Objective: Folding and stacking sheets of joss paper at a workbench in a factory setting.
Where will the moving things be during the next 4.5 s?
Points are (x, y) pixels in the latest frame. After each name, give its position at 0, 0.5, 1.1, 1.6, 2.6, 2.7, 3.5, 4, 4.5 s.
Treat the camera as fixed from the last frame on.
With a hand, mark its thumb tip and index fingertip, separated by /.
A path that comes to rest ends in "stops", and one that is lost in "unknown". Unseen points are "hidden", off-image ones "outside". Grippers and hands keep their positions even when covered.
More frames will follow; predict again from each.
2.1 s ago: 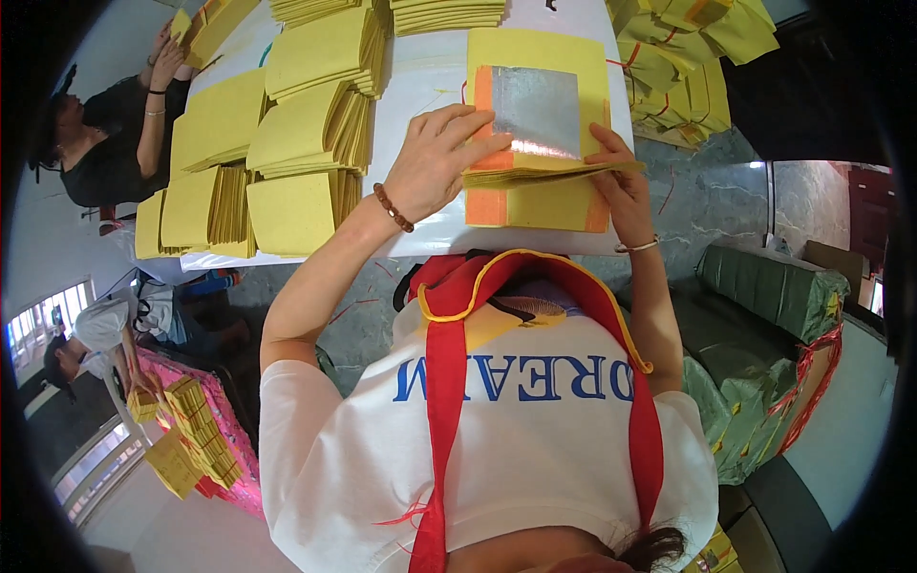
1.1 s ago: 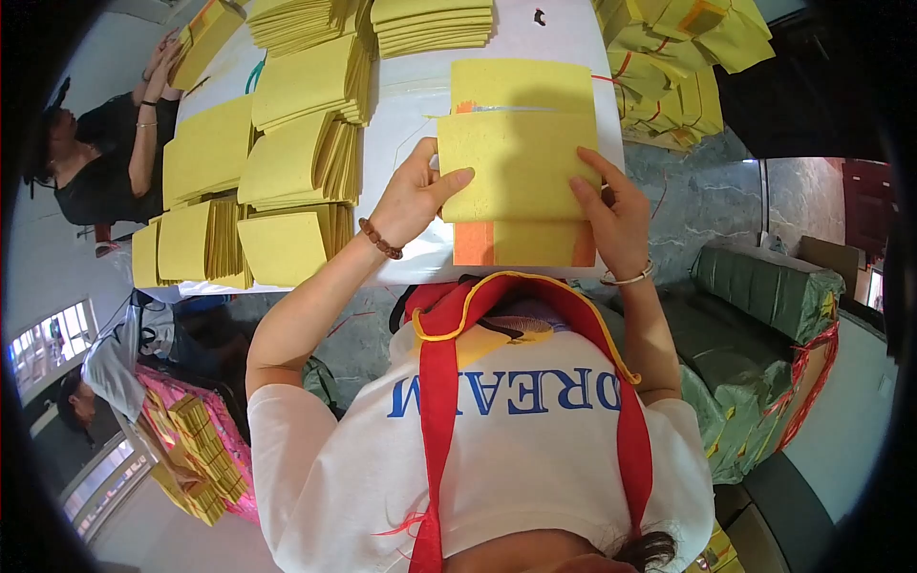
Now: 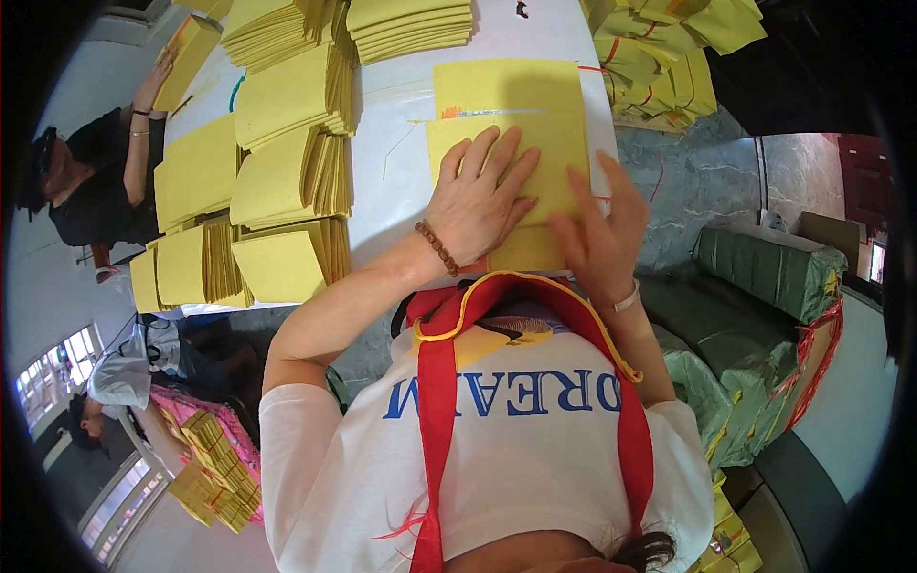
bunch of yellow joss paper sheets: (507, 168) (503, 167) (282, 275) (306, 255) (280, 262) stops
bunch of yellow joss paper sheets: hidden hidden (519, 154) (519, 154) (519, 166) (521, 168) (519, 150) (525, 188) (530, 175)
left hand: (525, 204)/(535, 153) (525, 205)/(538, 161) (289, 305)/(288, 284) (301, 288)/(314, 252) (476, 263)/(487, 238) (479, 259)/(486, 241) (467, 209)/(470, 207) (450, 220)/(486, 198) (468, 196)/(463, 191)
right hand: (553, 223)/(563, 178) (588, 226)/(584, 178) (580, 204)/(566, 173) (571, 206)/(559, 182) (576, 204)/(560, 187) (600, 191)/(568, 181) (577, 212)/(563, 184) (579, 227)/(585, 197) (574, 210)/(597, 164)

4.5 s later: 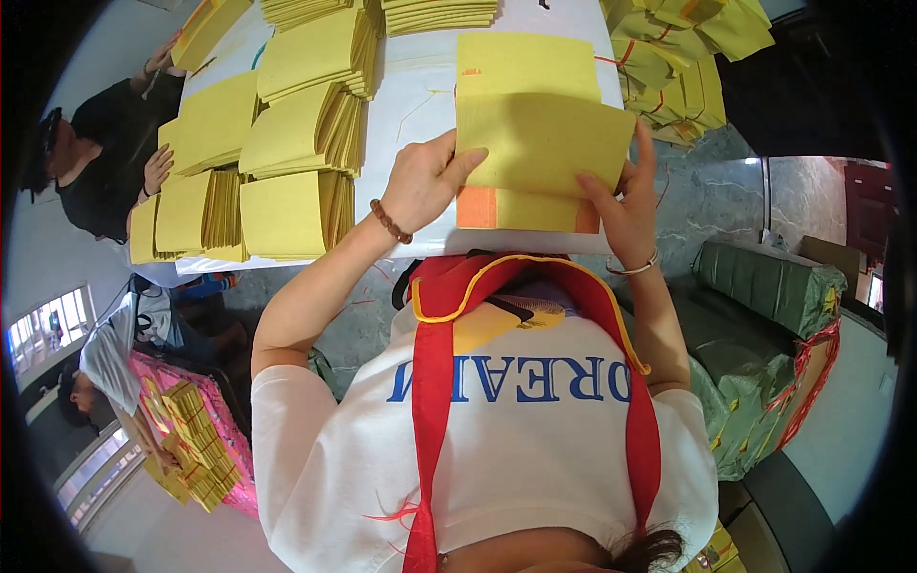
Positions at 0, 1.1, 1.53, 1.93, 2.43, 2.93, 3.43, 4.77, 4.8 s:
bunch of yellow joss paper sheets: (542, 145) (532, 131) (534, 129) (531, 132) (533, 131) (531, 134) (275, 218) (287, 219) (287, 219)
left hand: (481, 153)/(475, 153) (471, 123)/(456, 112) (539, 155)/(550, 104) (544, 172)/(551, 123) (538, 188)/(556, 135) (538, 150)/(553, 112) (269, 240)/(277, 204) (424, 224)/(438, 189) (449, 224)/(466, 189)
right hand: (584, 174)/(607, 135) (576, 153)/(587, 122) (577, 152)/(589, 121) (594, 163)/(614, 123) (558, 209)/(564, 157) (617, 190)/(652, 132) (591, 183)/(596, 143) (585, 179)/(583, 150) (585, 178)/(583, 150)

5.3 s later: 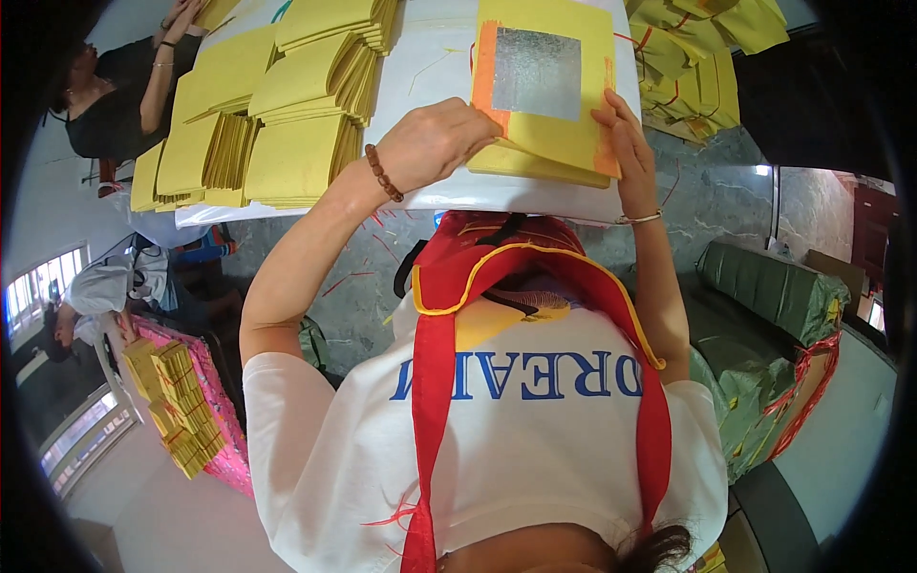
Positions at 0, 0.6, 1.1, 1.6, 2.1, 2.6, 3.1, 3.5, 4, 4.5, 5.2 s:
bunch of yellow joss paper sheets: (546, 86) (544, 80) (544, 78) (546, 77) (543, 76) (545, 76) (545, 78) (545, 84) (543, 127) (556, 86) (543, 80)
left hand: (484, 147)/(496, 132) (482, 123)/(486, 117) (482, 129)/(484, 134) (486, 151)/(507, 145) (483, 174)/(510, 143) (491, 135)/(504, 124) (503, 141)/(514, 121) (475, 119)/(502, 93) (473, 162)/(500, 141) (484, 83)/(468, 96) (480, 76)/(470, 82)
right hand: (615, 129)/(592, 114) (594, 165)/(593, 112) (596, 157)/(593, 115) (601, 148)/(593, 120) (602, 143)/(592, 119) (595, 166)/(594, 116) (593, 151)/(594, 118) (595, 148)/(594, 121) (591, 182)/(588, 158) (604, 129)/(640, 80) (593, 113)/(595, 89)

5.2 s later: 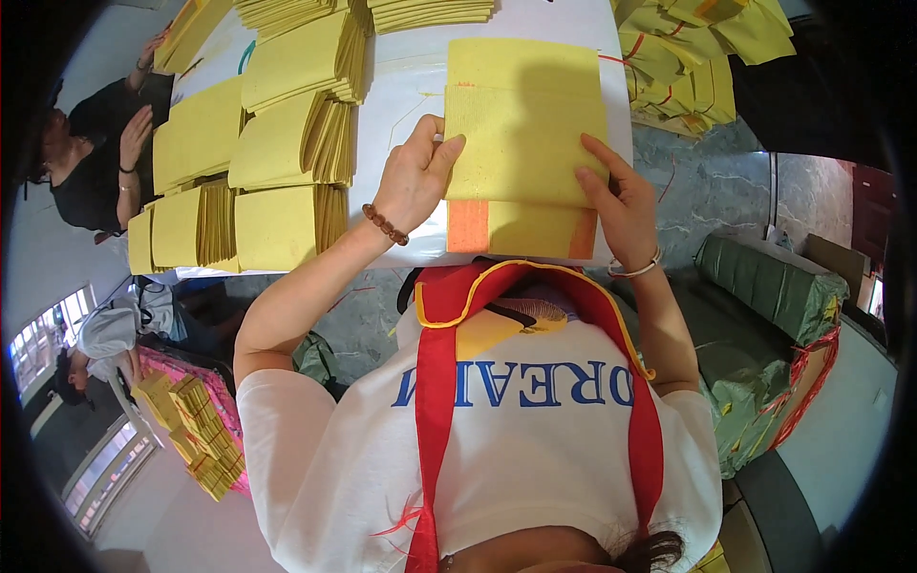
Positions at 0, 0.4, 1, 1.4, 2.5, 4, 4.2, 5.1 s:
bunch of yellow joss paper sheets: (524, 146) (525, 145) (524, 150) (527, 149) (278, 232) stops
left hand: (458, 139)/(449, 143) (444, 124)/(437, 111) (542, 194)/(560, 138) (535, 215)/(554, 151) (266, 258)/(283, 226) (460, 242)/(469, 212) (462, 242)/(473, 216) (457, 224)/(456, 223)
right hand: (579, 173)/(582, 142) (580, 171)/(583, 140) (576, 190)/(589, 150) (558, 230)/(562, 186) (592, 196)/(587, 172) (578, 196)/(580, 171) (579, 196)/(580, 171) (605, 185)/(580, 173)

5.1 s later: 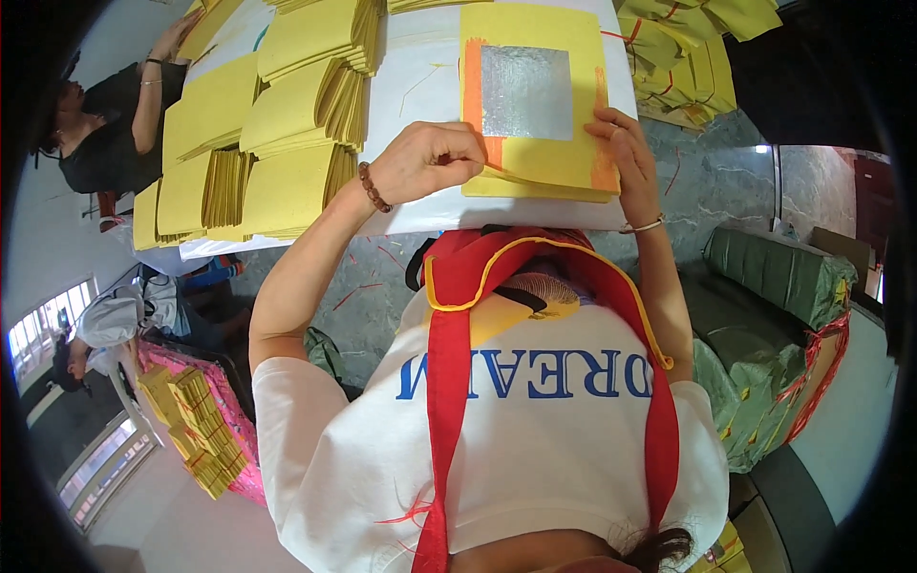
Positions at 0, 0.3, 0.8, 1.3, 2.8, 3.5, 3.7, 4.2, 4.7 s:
bunch of yellow joss paper sheets: (534, 100) (535, 97) (534, 98) (537, 101) (539, 140) (540, 99) stops
left hand: (470, 169)/(469, 170) (470, 165)/(469, 167) (473, 165)/(472, 170) (474, 170)/(472, 172) (468, 147)/(503, 132) (483, 117)/(473, 101) (481, 118)/(470, 99) (481, 113)/(464, 89) (472, 106)/(449, 69)
right hand: (614, 134)/(589, 127) (617, 131)/(589, 125) (635, 131)/(591, 125) (637, 130)/(594, 124) (598, 166)/(602, 144) (587, 125)/(598, 85) (583, 119)/(588, 82) (581, 116)/(585, 84) (584, 109)/(590, 77)

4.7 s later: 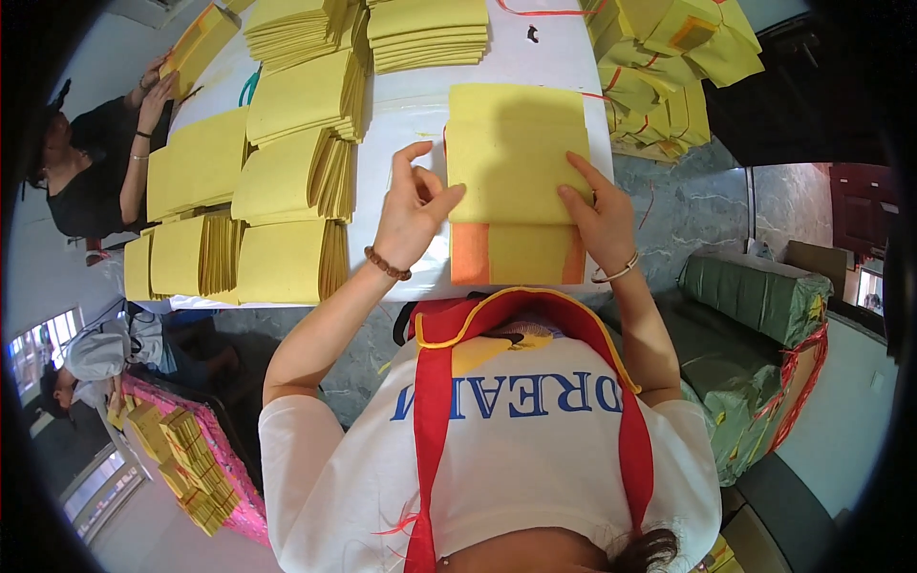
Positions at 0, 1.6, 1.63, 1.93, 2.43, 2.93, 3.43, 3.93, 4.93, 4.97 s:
bunch of yellow joss paper sheets: (517, 172) (399, 190) (366, 204) (284, 262) (293, 253) (296, 254) (292, 254) (298, 250) (301, 266) (299, 272)
left hand: (458, 192)/(436, 153) (358, 221)/(384, 181) (318, 237)/(339, 197) (267, 286)/(284, 254) (276, 280)/(294, 249) (306, 300)/(297, 251) (259, 312)/(255, 296) (266, 289)/(274, 284) (268, 300)/(254, 293) (265, 309)/(250, 299)
right hand: (563, 189)/(570, 155) (593, 221)/(592, 190) (592, 220)/(592, 190) (574, 220)/(570, 195) (574, 222)/(571, 198) (381, 283)/(364, 261) (327, 264)/(341, 253) (336, 266)/(345, 244) (344, 277)/(368, 219) (342, 282)/(375, 220)

